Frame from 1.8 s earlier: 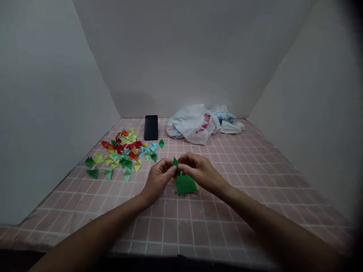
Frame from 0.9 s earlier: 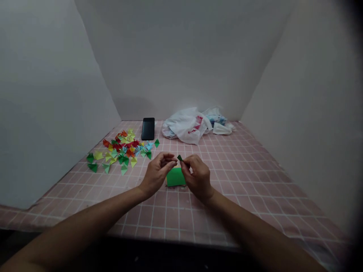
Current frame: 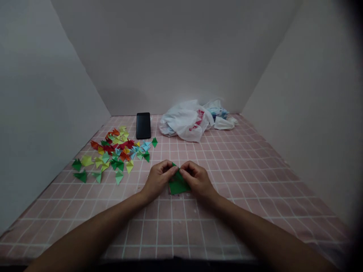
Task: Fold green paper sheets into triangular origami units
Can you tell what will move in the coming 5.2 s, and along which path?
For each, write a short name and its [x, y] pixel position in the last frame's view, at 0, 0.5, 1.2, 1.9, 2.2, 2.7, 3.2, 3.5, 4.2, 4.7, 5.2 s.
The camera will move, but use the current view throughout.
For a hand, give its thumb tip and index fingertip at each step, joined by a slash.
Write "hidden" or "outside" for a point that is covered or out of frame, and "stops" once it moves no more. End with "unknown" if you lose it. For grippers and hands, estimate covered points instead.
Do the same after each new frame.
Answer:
left hand: [180, 168]/[175, 173] [176, 166]/[172, 177] [175, 166]/[173, 171] [179, 172]/[172, 168] [178, 172]/[172, 166] [177, 173]/[174, 166] [178, 174]/[174, 167] [177, 173]/[172, 170] [176, 170]/[176, 171] stops
right hand: [179, 170]/[182, 174] [174, 176]/[179, 183] [177, 170]/[178, 180] [177, 172]/[180, 168] [178, 172]/[180, 168] [178, 172]/[181, 169] [178, 172]/[180, 171] [178, 173]/[182, 172] [179, 171]/[181, 172] [175, 173]/[179, 173] [177, 170]/[178, 172]

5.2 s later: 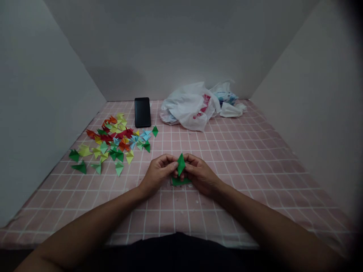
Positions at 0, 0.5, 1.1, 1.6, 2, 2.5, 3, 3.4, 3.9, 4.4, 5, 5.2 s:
left hand: [181, 163]/[178, 164] [181, 165]/[176, 166] [182, 168]/[176, 160] [181, 170]/[178, 159] [177, 164]/[176, 163] [176, 162]/[172, 163] [178, 162]/[174, 160] [177, 161]/[175, 160] [177, 163]/[176, 165] [180, 165]/[178, 165] [176, 159]/[173, 162] [175, 157]/[172, 160]

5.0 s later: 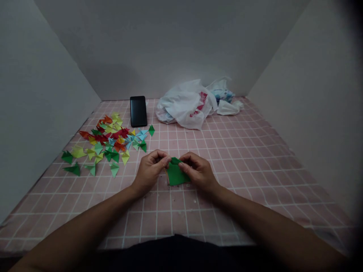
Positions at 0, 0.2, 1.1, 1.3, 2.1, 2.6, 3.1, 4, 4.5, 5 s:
left hand: [172, 158]/[169, 162] [171, 157]/[168, 160] [175, 161]/[171, 166] [177, 162]/[170, 168] [179, 164]/[171, 169] [177, 161]/[172, 168] [177, 162]/[173, 167] [177, 163]/[175, 166] [177, 164]/[175, 166] [179, 166]/[176, 167]

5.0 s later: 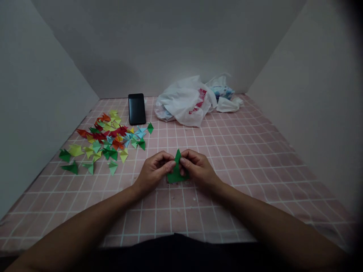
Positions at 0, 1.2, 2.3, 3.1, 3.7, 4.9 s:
folded green origami paper: [178, 159] [173, 162] [177, 162] [175, 159] [176, 161] [183, 169]
left hand: [178, 163]/[175, 164] [176, 164]/[176, 163] [175, 165]/[174, 165] [174, 161]/[173, 158] [179, 165]/[174, 166] [176, 173]/[179, 174]
right hand: [178, 159]/[179, 164] [175, 171]/[177, 173] [180, 167]/[178, 172] [180, 159]/[177, 159] [176, 165]/[179, 165] [178, 163]/[176, 163]

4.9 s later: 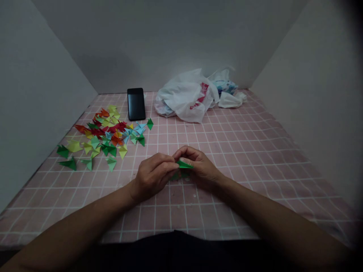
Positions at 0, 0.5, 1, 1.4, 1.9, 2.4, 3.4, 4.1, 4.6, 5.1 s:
folded green origami paper: [184, 165] [183, 169] [184, 169] [174, 159] [178, 161] [178, 161] [174, 156] [172, 157] stops
left hand: [176, 169]/[180, 170] [174, 169]/[183, 170] [174, 175]/[184, 176] [170, 161]/[169, 164] [172, 164]/[173, 168] [173, 166]/[173, 170] [176, 161]/[170, 163] [177, 160]/[167, 164] [173, 156]/[165, 162] [174, 157]/[166, 164]
right hand: [179, 159]/[177, 159] [178, 161]/[179, 158] [182, 161]/[181, 162] [180, 164]/[178, 162] [182, 168]/[182, 173] [182, 166]/[183, 173] [179, 162]/[180, 166] [172, 164]/[180, 169] [171, 166]/[178, 171] [171, 165]/[177, 170]

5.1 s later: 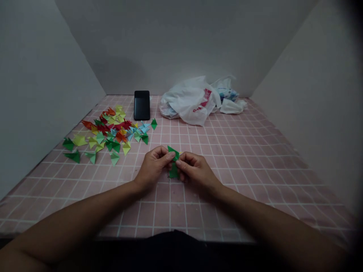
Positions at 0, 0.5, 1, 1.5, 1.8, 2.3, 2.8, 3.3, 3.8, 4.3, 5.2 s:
folded green origami paper: [174, 154] [174, 156] [176, 151] [178, 154] [180, 156] [178, 157] [178, 157] [180, 159] [179, 157] stops
left hand: [177, 153]/[169, 160] [172, 150]/[168, 154] [177, 151]/[175, 154] [179, 155]/[176, 155] [180, 158]/[177, 156] [176, 159]/[176, 162] [179, 161]/[178, 159] [177, 160]/[178, 162] [175, 158]/[176, 163] stops
right hand: [174, 160]/[179, 167] [174, 163]/[180, 169] [180, 159]/[184, 168] [178, 160]/[181, 159] [183, 157]/[187, 159] [180, 159]/[181, 162] [182, 159]/[183, 160] [183, 158]/[184, 163] [181, 160]/[181, 163] [182, 157]/[181, 163] [188, 156]/[184, 162]

